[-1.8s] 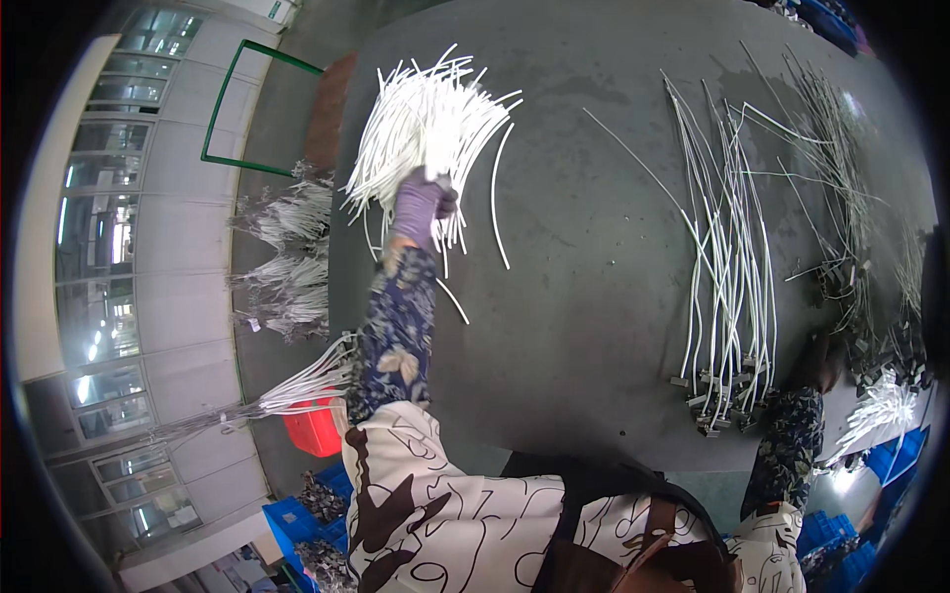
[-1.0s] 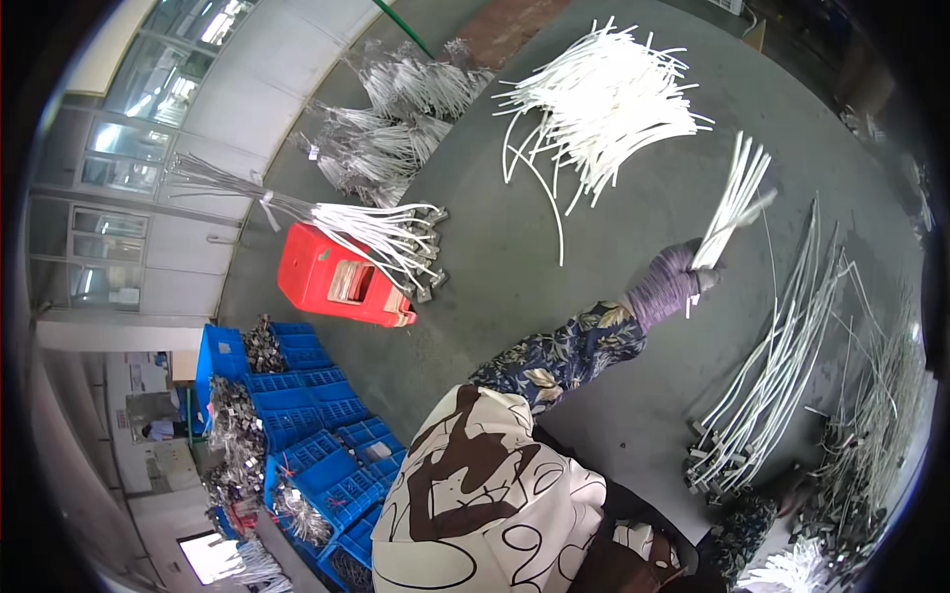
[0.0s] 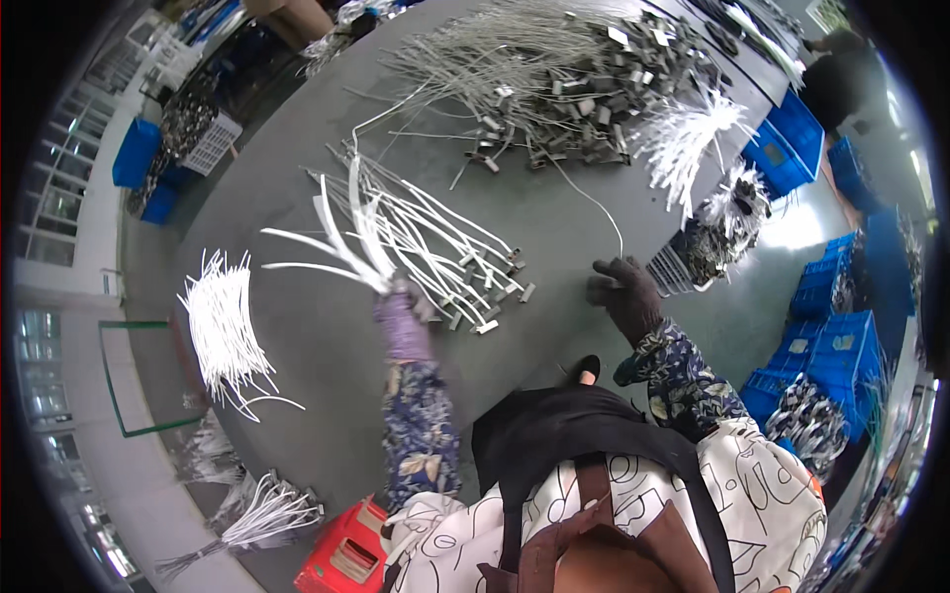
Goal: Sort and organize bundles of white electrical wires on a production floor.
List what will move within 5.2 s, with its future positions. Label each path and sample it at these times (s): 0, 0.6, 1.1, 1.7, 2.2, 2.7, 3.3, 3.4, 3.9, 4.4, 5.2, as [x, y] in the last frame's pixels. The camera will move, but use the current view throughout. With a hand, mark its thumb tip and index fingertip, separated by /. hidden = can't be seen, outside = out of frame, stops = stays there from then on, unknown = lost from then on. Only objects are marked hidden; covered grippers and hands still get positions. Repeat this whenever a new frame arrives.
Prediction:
small bunch of white sleeves: [349, 249] [536, 222] [424, 152] [427, 181] [330, 199] [368, 200] [524, 175] [529, 185] [398, 138] [378, 186] [378, 212]
thin wire with metal end: [591, 200] [626, 329] [624, 314] [548, 276] [493, 286] hidden hidden hidden hidden hidden hidden
thin wire with metal end: hidden hidden hidden hidden hidden hidden [574, 258] [607, 283] [591, 282] [548, 286] hidden
left hand: [399, 277]/[405, 277] [581, 252]/[592, 259] [485, 180]/[494, 183] [503, 236]/[503, 245] [384, 220]/[400, 218] [403, 238]/[411, 249] [545, 214]/[559, 222] [556, 224]/[564, 230] [446, 157]/[459, 160] [430, 203]/[446, 207] [426, 236]/[431, 245]
right hand: [616, 259]/[608, 257] [667, 409]/[666, 401] [686, 399]/[686, 408] [618, 324]/[612, 323] [575, 331]/[570, 331] [489, 182]/[504, 159] [615, 345]/[609, 324] [673, 362]/[664, 350] [682, 380]/[678, 385] [649, 356]/[647, 363] [542, 197]/[541, 177]

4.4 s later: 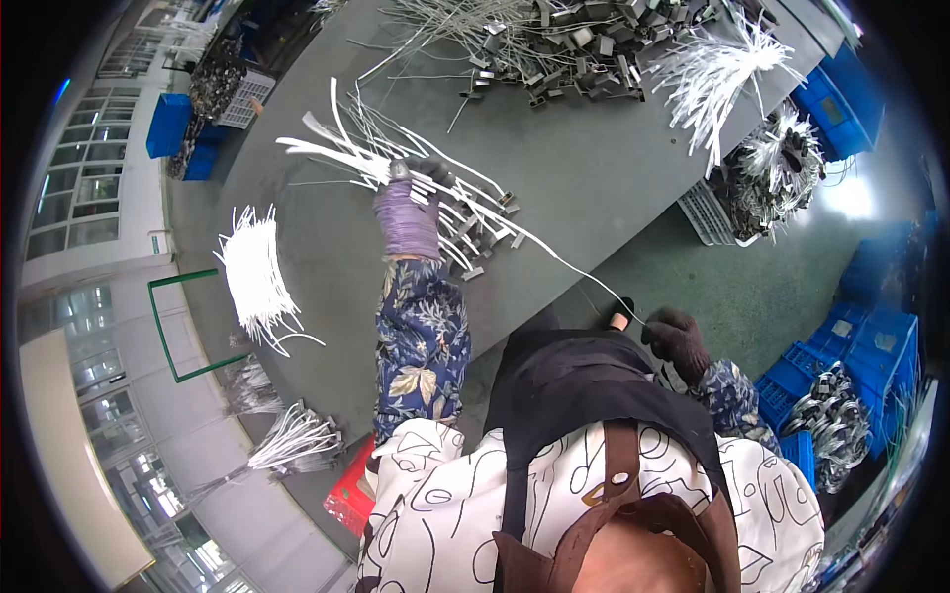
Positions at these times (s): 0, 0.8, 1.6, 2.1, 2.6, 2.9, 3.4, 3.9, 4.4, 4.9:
small bunch of white sleeves: [352, 153] [362, 173] [481, 86] [527, 110] [452, 144] [389, 152] [429, 121] [412, 103] [385, 139] [484, 155]
thin wire with metal end: hidden [528, 94] [612, 245] [619, 254] [508, 215] hidden hidden hidden hidden hidden
thin wire with metal end: hidden hidden [579, 122] [579, 122] [579, 122] [572, 118] [605, 268] [599, 269] [603, 258] [588, 258]
left hand: [406, 162]/[425, 162] [407, 193]/[417, 199] [514, 109]/[526, 112] [575, 161]/[586, 166] [486, 191]/[488, 196] [427, 188]/[442, 195] [483, 146]/[494, 146] [459, 134]/[481, 134] [441, 160]/[461, 156] [530, 197]/[549, 208]
right hand: [652, 324]/[650, 331] [540, 142]/[539, 119] [684, 386]/[682, 388] [671, 364]/[669, 366] [562, 269]/[571, 223] [592, 168]/[609, 149] [677, 376]/[675, 389] [680, 369]/[677, 379] [678, 362]/[676, 375] [661, 359]/[657, 362]

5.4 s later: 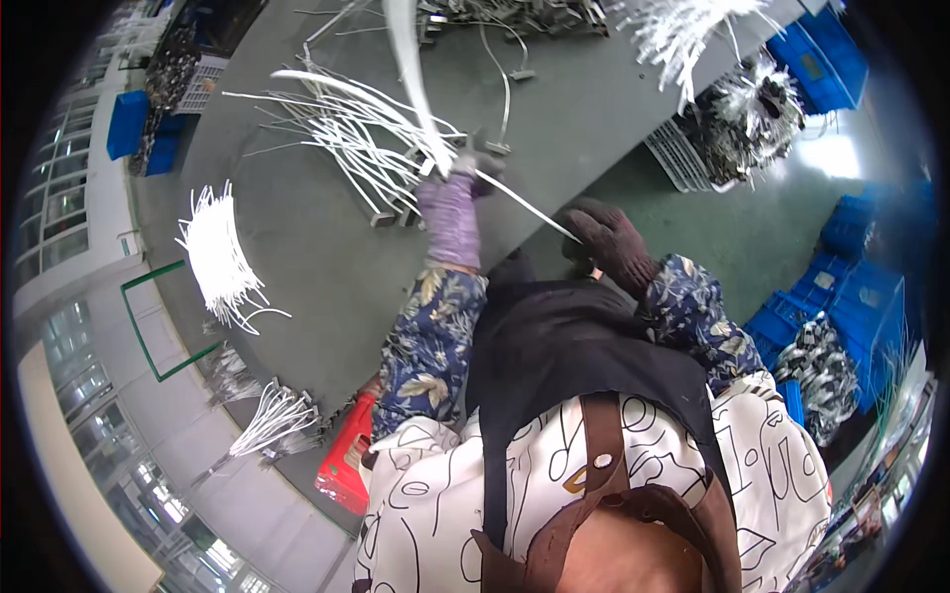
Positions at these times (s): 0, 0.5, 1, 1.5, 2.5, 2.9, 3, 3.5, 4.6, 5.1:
small bunch of white sleeves: [419, 111] [455, 58] [341, 182] [491, 78] [470, 85] [377, 89] [414, 86] [369, 102] [366, 76] [362, 93]
bundle of sleeved wires with metal ends: [364, 141] [345, 128] [299, 223] [299, 246] stops
thin wire with metal end: [506, 89] [506, 89] [510, 68] [552, 180] [591, 196] [501, 145] [468, 127] [333, 108] [439, 120] [439, 120]
thin wire with metal end: hidden hidden hidden hidden hidden hidden hidden [449, 70] [560, 226] [558, 222]
left hand: [465, 153]/[481, 159] [414, 103]/[409, 97] [345, 219]/[346, 221] [510, 126]/[527, 135] [501, 117]/[526, 125] [453, 115]/[469, 123] [464, 125]/[474, 135] [421, 119]/[439, 119] [397, 90]/[417, 84] [394, 103]/[411, 98]
right hand: [572, 214]/[565, 228] [491, 148]/[500, 128] [513, 155]/[510, 131] [585, 266]/[581, 244] [653, 293]/[652, 297] [577, 206]/[578, 200] [530, 187]/[539, 170] [520, 128]/[522, 120] [667, 331]/[666, 335] [668, 322]/[667, 329]

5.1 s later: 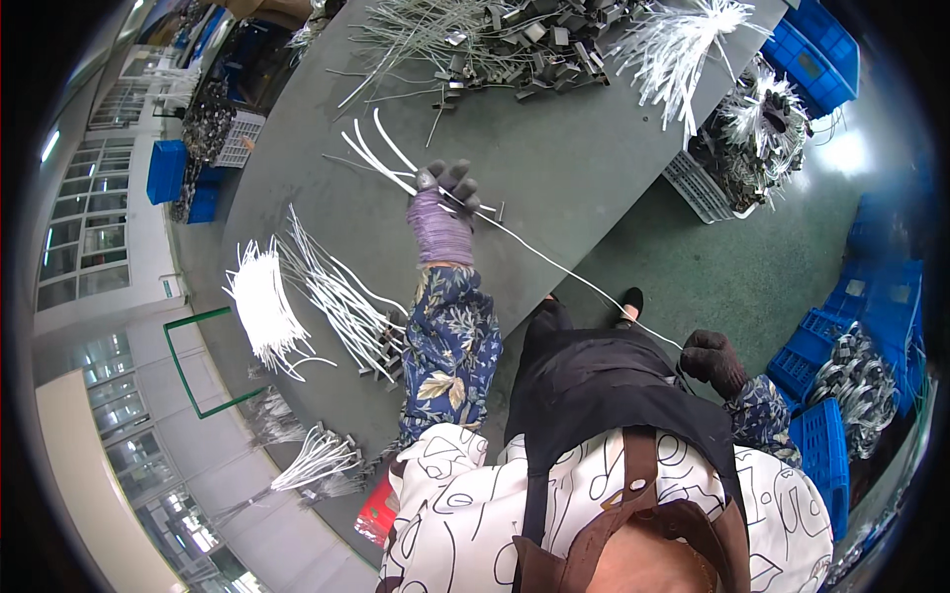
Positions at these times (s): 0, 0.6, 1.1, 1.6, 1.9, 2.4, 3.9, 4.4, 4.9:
small bunch of white sleeves: [387, 163] [372, 163] [357, 169] [348, 174] [496, 192] [410, 178] [424, 135] [436, 153] [410, 165]
thin wire with metal end: [570, 273] [566, 274] [558, 276] [554, 277] [557, 236] [452, 216] [410, 244] stops
thin wire with metal end: hidden hidden hidden hidden hidden hidden [590, 264] [490, 207] [413, 196]
left hand: [417, 171]/[432, 165] [408, 173]/[424, 167] [394, 178]/[410, 170] [385, 181]/[399, 175] [535, 221]/[556, 222] [450, 205]/[459, 216] [494, 161]/[516, 166] [481, 192]/[492, 201] [425, 194]/[444, 200]
right hand: [691, 355]/[691, 362] [696, 355]/[697, 362] [691, 352]/[692, 359] [692, 350]/[694, 354] [655, 322]/[657, 328] [521, 248]/[522, 218] [700, 349]/[700, 345] [574, 255]/[578, 242] [541, 105]/[549, 81]

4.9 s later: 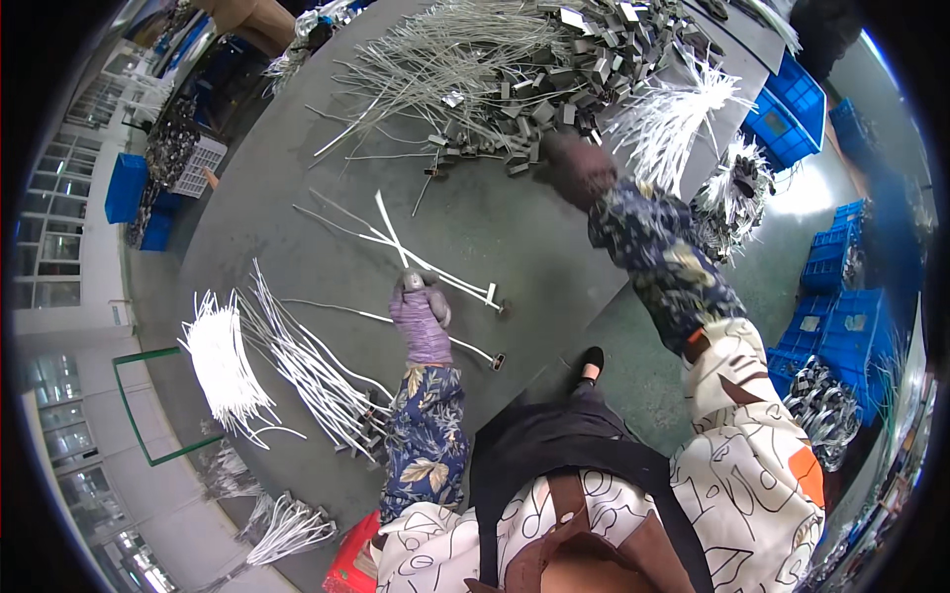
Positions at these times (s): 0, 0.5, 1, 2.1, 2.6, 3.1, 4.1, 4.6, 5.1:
small bunch of white sleeves: [395, 240] [453, 240] [481, 220] [497, 275] hidden hidden hidden hidden hidden
thin wire with metal end: hidden [568, 196] [600, 340] [564, 331] hidden hidden hidden hidden hidden
small bunch of white sleeves: hidden hidden hidden hidden hidden hidden [241, 421] [228, 382] [512, 254]
left hand: [411, 274]/[429, 280] [490, 264]/[500, 263] [536, 255]/[547, 256] [523, 275]/[534, 279] [360, 298]/[359, 295] [262, 369]/[246, 385] [264, 397]/[254, 396] [254, 383]/[263, 373] [583, 285]/[575, 279]
right hand: [535, 183]/[544, 157] [574, 251]/[578, 237] [685, 422]/[685, 418] [665, 398]/[664, 401] [570, 254]/[583, 220] [591, 239]/[605, 224] [581, 236]/[598, 222] [587, 262]/[573, 251] [578, 276]/[581, 263]

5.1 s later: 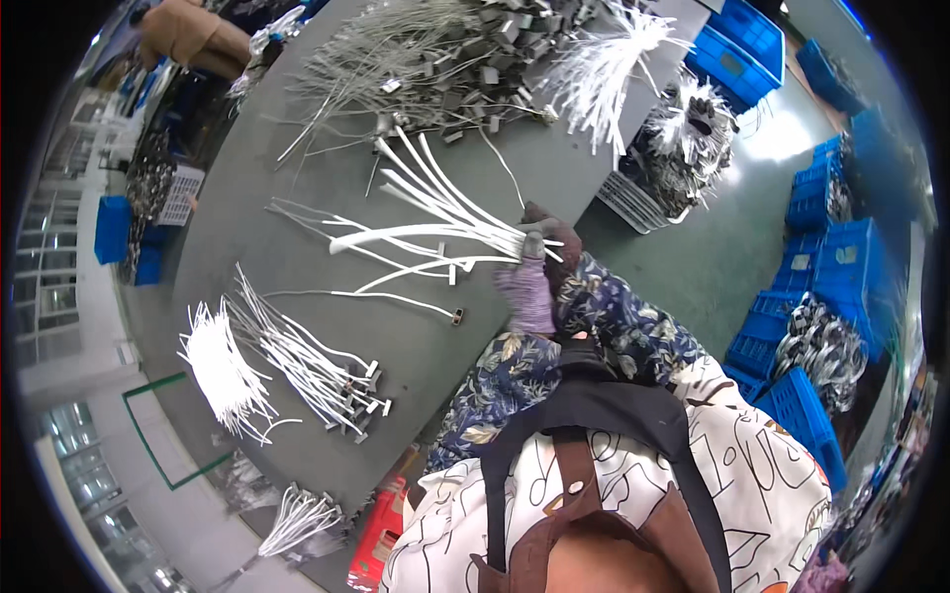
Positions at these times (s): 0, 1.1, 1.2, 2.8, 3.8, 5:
small bunch of white sleeves: [453, 219] [351, 176] [352, 175] [354, 231] [441, 196] [381, 219]
thin wire with metal end: [505, 168] [564, 281] [564, 293] [508, 276] hidden hidden
thin wire with metal end: hidden hidden hidden hidden [536, 259] [451, 262]
left hand: [522, 237]/[518, 234] [414, 191]/[418, 194] [417, 193]/[421, 196] [444, 245]/[454, 244] [487, 217]/[499, 216] [430, 254]/[436, 262]
right hand: [525, 232]/[528, 221] [678, 346]/[679, 348] [677, 345]/[678, 346] [605, 304]/[605, 308] [611, 329]/[615, 337] [511, 284]/[508, 248]

